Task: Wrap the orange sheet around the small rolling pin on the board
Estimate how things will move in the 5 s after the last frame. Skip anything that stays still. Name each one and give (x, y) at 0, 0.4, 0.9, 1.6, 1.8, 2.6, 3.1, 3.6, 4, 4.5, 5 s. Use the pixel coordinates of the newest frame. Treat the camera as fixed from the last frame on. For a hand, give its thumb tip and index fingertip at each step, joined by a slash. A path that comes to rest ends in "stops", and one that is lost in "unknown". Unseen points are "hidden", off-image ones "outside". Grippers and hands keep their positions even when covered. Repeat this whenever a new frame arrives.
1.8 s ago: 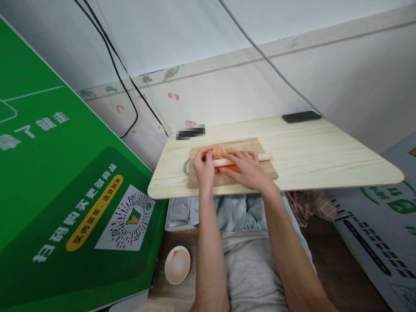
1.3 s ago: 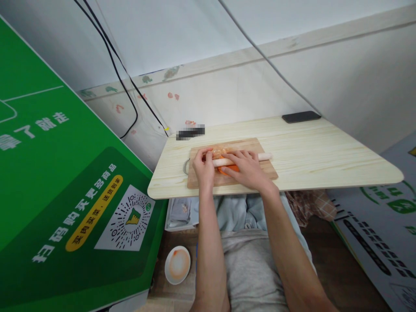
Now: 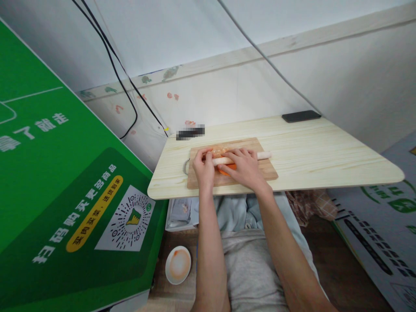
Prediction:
right hand: (220, 163)/(222, 157) (221, 159)/(222, 158) (222, 159)/(220, 158) (224, 156)/(219, 159) (227, 159)/(219, 159) (228, 161)/(222, 160) stops

